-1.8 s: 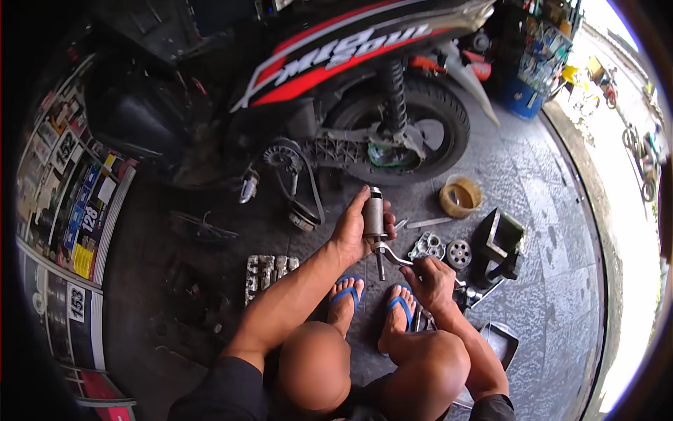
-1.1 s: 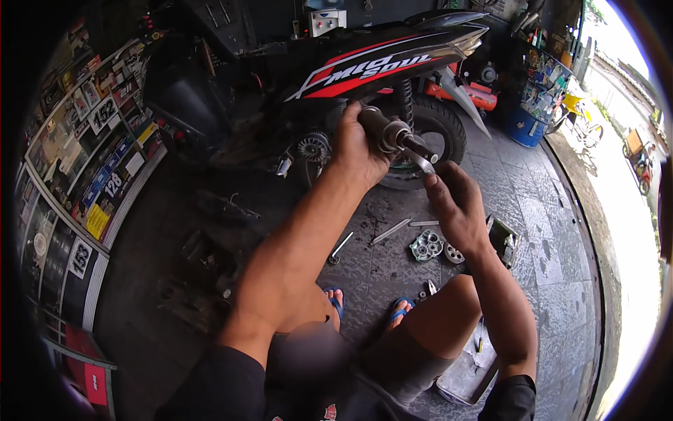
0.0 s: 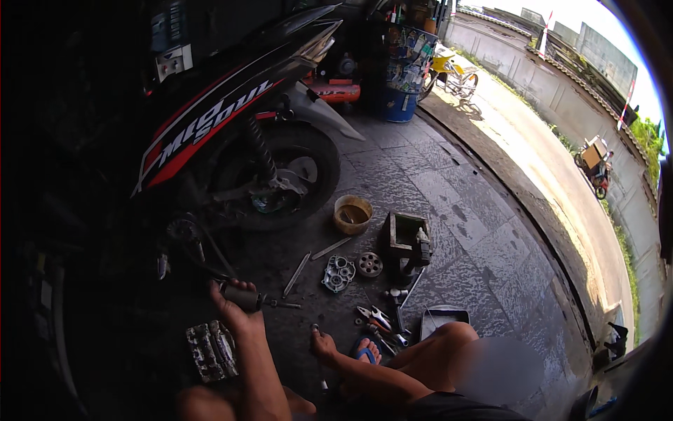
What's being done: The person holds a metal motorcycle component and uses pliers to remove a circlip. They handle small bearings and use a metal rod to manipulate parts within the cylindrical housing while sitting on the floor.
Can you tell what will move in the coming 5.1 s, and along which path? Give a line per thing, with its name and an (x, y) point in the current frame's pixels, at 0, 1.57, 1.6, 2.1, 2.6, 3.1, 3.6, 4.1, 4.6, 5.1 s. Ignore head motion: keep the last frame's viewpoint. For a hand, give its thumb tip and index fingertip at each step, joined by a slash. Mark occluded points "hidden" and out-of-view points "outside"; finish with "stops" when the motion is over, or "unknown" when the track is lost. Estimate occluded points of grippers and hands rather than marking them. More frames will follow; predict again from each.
grey cylindrical puller sleeve: (243, 298) (304, 321) (305, 321) (292, 315) (298, 317) (311, 314) (306, 318) (288, 325) (285, 320) (289, 319)
puller collet with bearing: hidden (267, 306) (267, 307) (271, 298) (266, 296) (280, 288) (274, 304) (262, 314) stops
threaded puller bolt with nut: (284, 304) hidden hidden (313, 329) (320, 329) (325, 329) (330, 329) (324, 327) (318, 326) (312, 324)
left hand: (211, 278)/(226, 278) (281, 301)/(276, 292) (283, 303)/(277, 293) (251, 287)/(271, 284) (263, 297)/(279, 290) (282, 294)/(291, 283) (275, 301)/(282, 299) (260, 312)/(272, 305) (258, 308)/(265, 302) (266, 305)/(271, 300)
right hand: (313, 323)/(312, 335) (328, 323)/(319, 328) (327, 325)/(318, 326) (325, 325)/(319, 338) (325, 323)/(316, 331) (329, 329)/(332, 317) (331, 318)/(326, 327) (311, 322)/(312, 334) (310, 316)/(310, 328) (312, 321)/(317, 320)

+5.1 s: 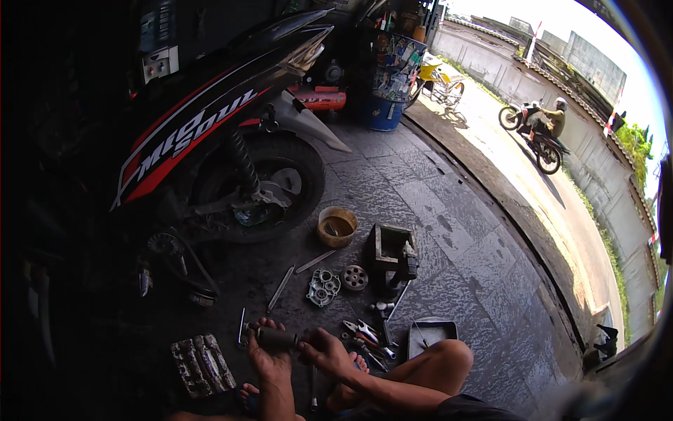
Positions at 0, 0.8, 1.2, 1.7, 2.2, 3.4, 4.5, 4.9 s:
right hand: (300, 341)/(304, 340) (292, 353)/(298, 337) (290, 356)/(297, 338) (302, 344)/(304, 349) (298, 356)/(297, 344) (302, 349)/(304, 347) stops

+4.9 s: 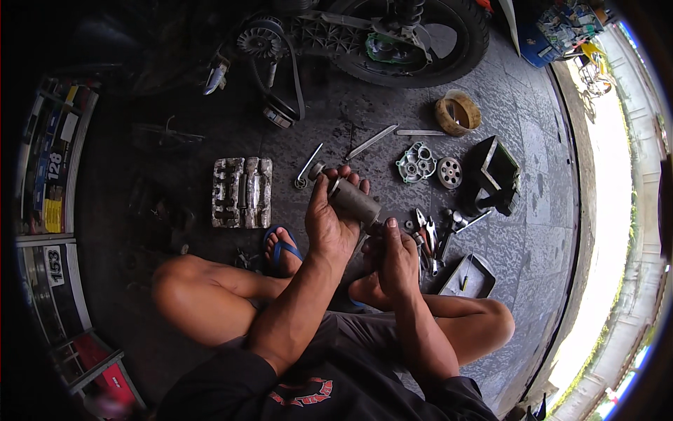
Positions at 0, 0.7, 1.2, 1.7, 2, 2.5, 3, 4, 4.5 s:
grey cylindrical puller sleeve: (354, 201) (353, 202) (358, 204) (366, 216) (357, 225) (361, 232) (378, 231) (513, 249) (510, 243)
puller collet with bearing: (320, 173) (318, 174) (324, 171) (350, 178) (346, 196) (357, 209) (366, 201) (496, 207) (487, 197)
left hand: (323, 173)/(334, 171) (321, 172)/(332, 171) (323, 172)/(336, 171) (346, 178)/(361, 178) (346, 191)/(356, 197) (345, 199)/(365, 209) (347, 195)/(360, 200) (356, 242)/(352, 241) (432, 235)/(428, 225)
right hand: (383, 223)/(379, 224) (372, 236)/(373, 233) (375, 231)/(381, 223) (361, 228)/(373, 211) (361, 232)/(369, 220) (367, 233)/(365, 223) (380, 232)/(378, 226) (513, 258)/(515, 237) (514, 257)/(508, 232)

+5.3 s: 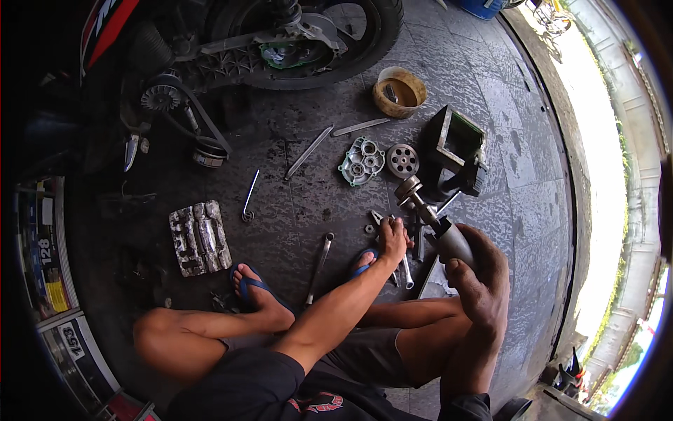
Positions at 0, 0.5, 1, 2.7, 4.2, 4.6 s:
grey cylindrical puller sleeve: (452, 244) (398, 249) (374, 263) (220, 215) (284, 237) (277, 223)
puller collet with bearing: (413, 196) (354, 212) (336, 226) (188, 248) (255, 214) (235, 217)
thin metal rod: (251, 192) (251, 192) (251, 192) (262, 208) hidden hidden
silver combination wrench: (405, 265) (363, 237) hidden (230, 254) (234, 262) (262, 260)
threaded puller bolt with nut: hidden hidden hidden (249, 195) (305, 252) (305, 229)
left hand: (402, 212)/(401, 213) (372, 243)/(382, 231) (342, 218)/(368, 243) (186, 231)/(206, 238) (264, 209)/(269, 217) (238, 206)/(253, 209)
right hand: (456, 264)/(455, 231) (404, 268)/(404, 232) (383, 281)/(381, 242) (273, 229)/(272, 220) (328, 251)/(335, 250) (330, 260)/(332, 266)

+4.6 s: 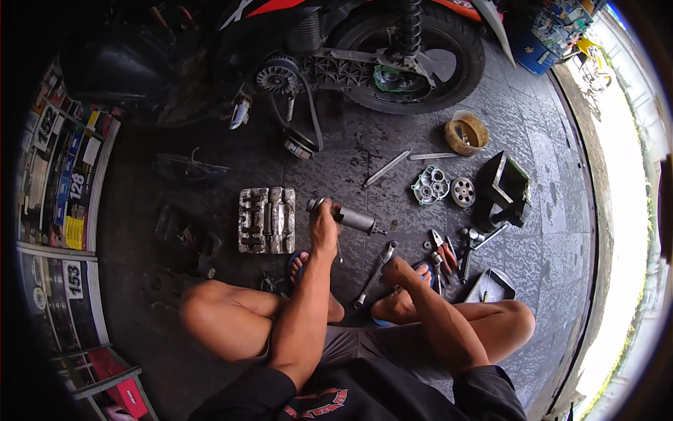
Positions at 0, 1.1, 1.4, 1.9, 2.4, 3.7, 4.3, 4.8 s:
grey cylindrical puller sleeve: (355, 220) (356, 226) (357, 228) (358, 230) (359, 234) (408, 250) (411, 246) (414, 243)
puller collet with bearing: (318, 206) (317, 205) (317, 205) (318, 203) (319, 203) (364, 226) (365, 235) (356, 237)
silver combination wrench: (339, 247) (307, 214) (306, 215) (307, 214) (306, 215) hidden (372, 250) (372, 250)
threaded puller bolt with nut: (380, 229) (382, 239) (384, 241) (384, 246) (381, 249) hidden hidden hidden
left hand: (325, 197)/(336, 204) (326, 197)/(344, 209) (327, 197)/(346, 210) (331, 197)/(349, 210) (334, 197)/(347, 210) (372, 222)/(372, 220) (373, 237)/(367, 228) (368, 237)/(365, 232)
right hand: (381, 270)/(380, 276) (392, 233)/(384, 243) (391, 236)/(386, 244) (392, 235)/(384, 244) (390, 245)/(389, 241) (396, 244)/(402, 252) (398, 242)/(408, 243) (403, 239)/(416, 237)

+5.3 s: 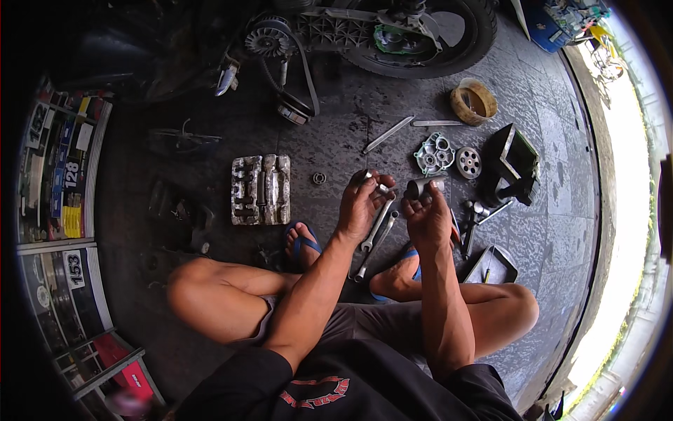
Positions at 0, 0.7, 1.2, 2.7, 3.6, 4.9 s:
grey cylindrical puller sleeve: (423, 189) (388, 209) (388, 208) (347, 190) (380, 196) (378, 199)
puller collet with bearing: (375, 185) (384, 189) (387, 194) (321, 178) (351, 175) (355, 173)
left hand: (370, 177)/(378, 173) (399, 199)/(394, 171) (399, 202)/(392, 173) (333, 173)/(340, 172) (355, 172)/(352, 163) (344, 162)/(365, 164)
right hand: (433, 181)/(428, 180) (408, 191)/(388, 185) (407, 188)/(383, 180) (362, 230)/(361, 220) (401, 177)/(385, 182) (369, 214)/(386, 176)

